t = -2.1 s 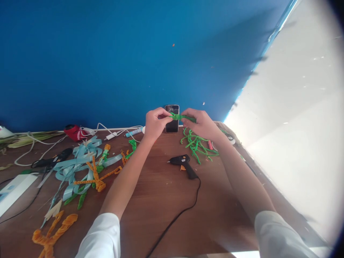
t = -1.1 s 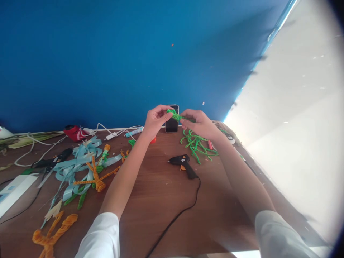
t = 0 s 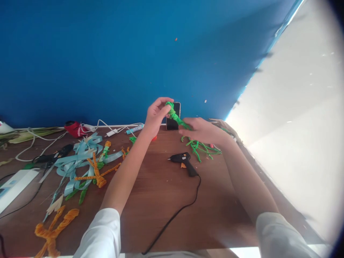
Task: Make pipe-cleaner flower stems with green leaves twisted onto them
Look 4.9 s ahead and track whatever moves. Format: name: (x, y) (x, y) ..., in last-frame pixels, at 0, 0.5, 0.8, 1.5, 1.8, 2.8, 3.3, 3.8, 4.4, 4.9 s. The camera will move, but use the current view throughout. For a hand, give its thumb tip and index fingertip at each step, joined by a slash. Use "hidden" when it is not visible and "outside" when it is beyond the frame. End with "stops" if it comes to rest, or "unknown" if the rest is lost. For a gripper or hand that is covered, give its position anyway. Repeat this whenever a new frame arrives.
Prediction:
green twisted pipe-cleaner bundle: (176, 118) (168, 124) (165, 126) (165, 127) (166, 128) (160, 137) (160, 142) stops
left hand: (171, 105)/(172, 104) (167, 102)/(167, 104) (168, 102)/(167, 105) (169, 103)/(168, 106) (170, 104)/(169, 107) (185, 117)/(183, 121) (189, 122)/(186, 123) stops
right hand: (179, 133)/(182, 134) (171, 182)/(168, 178) (171, 181)/(171, 181) (170, 179)/(171, 180) (169, 179)/(170, 179) (190, 122)/(190, 123) (190, 124)/(189, 123) (190, 123)/(189, 124) (190, 124)/(188, 123) (189, 124)/(188, 121)

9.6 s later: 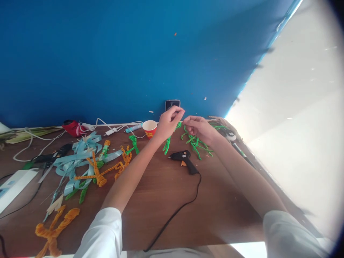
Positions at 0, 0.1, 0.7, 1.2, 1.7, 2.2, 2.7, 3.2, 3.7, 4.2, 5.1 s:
green twisted pipe-cleaner bundle: (169, 140) (170, 136) (184, 126) (182, 121) (182, 120) (183, 117) (185, 118) (185, 120) (184, 119) (184, 122) (189, 113)
left hand: (184, 113)/(185, 115) (182, 112)/(181, 115) (183, 120)/(181, 112) (181, 120)/(181, 116) (176, 120)/(177, 119) (179, 117)/(182, 114) (182, 117)/(184, 116) (181, 118)/(182, 117) (179, 117)/(180, 116) (176, 118)/(180, 117) (184, 120)/(180, 127)
right hand: (186, 122)/(187, 125) (184, 123)/(185, 127) (183, 120)/(181, 122) (183, 124)/(182, 127) (183, 123)/(180, 119) (186, 120)/(182, 116) (187, 122)/(184, 117) (186, 122)/(187, 123) (188, 122)/(187, 123) (186, 126)/(188, 125) (192, 121)/(196, 104)

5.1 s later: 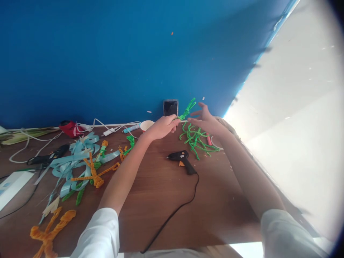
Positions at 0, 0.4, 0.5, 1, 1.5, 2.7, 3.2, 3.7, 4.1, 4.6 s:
green twisted pipe-cleaner bundle: (185, 113) (186, 112) (186, 112) (191, 119) (185, 134) (175, 111) (178, 114) (175, 116) (179, 125) (184, 134)
left hand: (181, 120)/(177, 127) (182, 116)/(180, 127) (181, 115)/(179, 126) (186, 124)/(180, 134) (177, 137)/(169, 141) (174, 117)/(168, 124) (176, 117)/(173, 127) (175, 119)/(171, 127) (177, 127)/(174, 129) (178, 132)/(178, 133)
right hand: (189, 121)/(193, 104) (185, 119)/(186, 126) (185, 119)/(186, 127) (188, 117)/(188, 122) (189, 128)/(190, 132) (195, 118)/(196, 121) (201, 117)/(200, 120) (200, 114)/(198, 115) (197, 114)/(194, 115) (196, 118)/(196, 120)

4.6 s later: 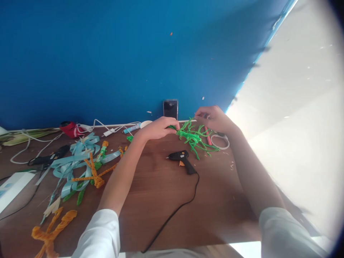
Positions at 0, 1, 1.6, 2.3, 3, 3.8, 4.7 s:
green twisted pipe-cleaner bundle: (184, 134) (181, 118) (184, 126) (186, 112) (182, 116) (181, 123) (178, 128)
left hand: (178, 132)/(178, 133) (177, 119)/(176, 121) (180, 126)/(181, 128) (180, 113)/(180, 113) (177, 118)/(178, 119) (178, 120)/(180, 121) (179, 127)/(180, 126)
right hand: (196, 118)/(196, 120) (196, 122)/(198, 127) (191, 114)/(190, 118) (192, 115)/(192, 121) (190, 115)/(189, 118) (182, 118)/(182, 116) (178, 129)/(177, 126)

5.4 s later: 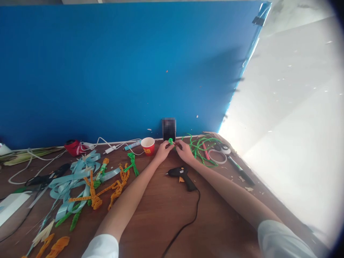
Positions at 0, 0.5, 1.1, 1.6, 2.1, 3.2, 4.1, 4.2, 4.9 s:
green twisted pipe-cleaner bundle: (171, 142) (176, 145) (177, 144) (176, 145) (175, 147) stops

